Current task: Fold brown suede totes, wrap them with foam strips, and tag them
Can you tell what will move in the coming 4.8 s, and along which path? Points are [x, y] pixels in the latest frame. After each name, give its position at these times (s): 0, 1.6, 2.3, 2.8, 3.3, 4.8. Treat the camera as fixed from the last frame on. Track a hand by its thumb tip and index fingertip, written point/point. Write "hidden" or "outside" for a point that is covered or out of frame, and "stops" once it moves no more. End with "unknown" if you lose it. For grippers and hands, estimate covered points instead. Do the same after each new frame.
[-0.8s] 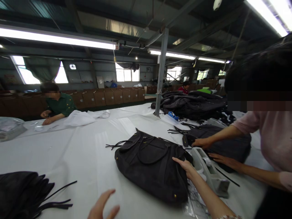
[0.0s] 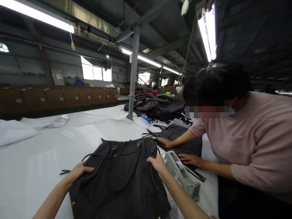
dark suede tote bag: [121, 179] outside outside outside outside outside
right hand: [148, 158]/[147, 152] [105, 202]/[106, 199] outside outside outside/[116, 216] outside

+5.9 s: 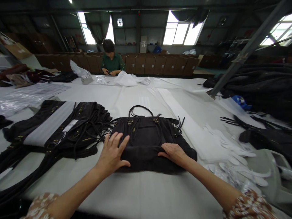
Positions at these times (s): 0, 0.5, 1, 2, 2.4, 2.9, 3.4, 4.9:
dark suede tote bag: [146, 143] [145, 140] [146, 144] [146, 144] [145, 144] [147, 141] [146, 143] [144, 152]
left hand: [126, 158]/[123, 139] [120, 155]/[121, 158] [110, 158]/[114, 160] [112, 164]/[111, 147] [113, 159]/[113, 146] [120, 154]/[122, 157] [115, 154]/[125, 148] [151, 162]/[154, 154]
right hand: [158, 154]/[164, 151] [178, 160]/[181, 160] [180, 160]/[179, 163] [173, 163]/[172, 155] [170, 167]/[166, 151] [172, 160]/[166, 156] [173, 161]/[163, 155] [171, 192]/[167, 171]

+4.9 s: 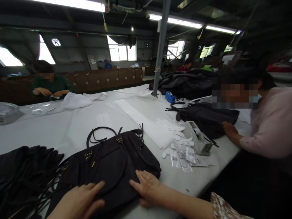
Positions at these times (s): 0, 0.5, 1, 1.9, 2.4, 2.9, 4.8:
dark suede tote bag: [104, 176] [117, 158] [123, 147] [124, 145] [129, 140] [124, 145] [126, 148]
left hand: [106, 184]/[111, 172] [139, 139]/[132, 138] [135, 136]/[128, 134] [136, 134]/[128, 132] [133, 135]/[130, 133] [138, 134]/[130, 131] [131, 128]/[131, 128]

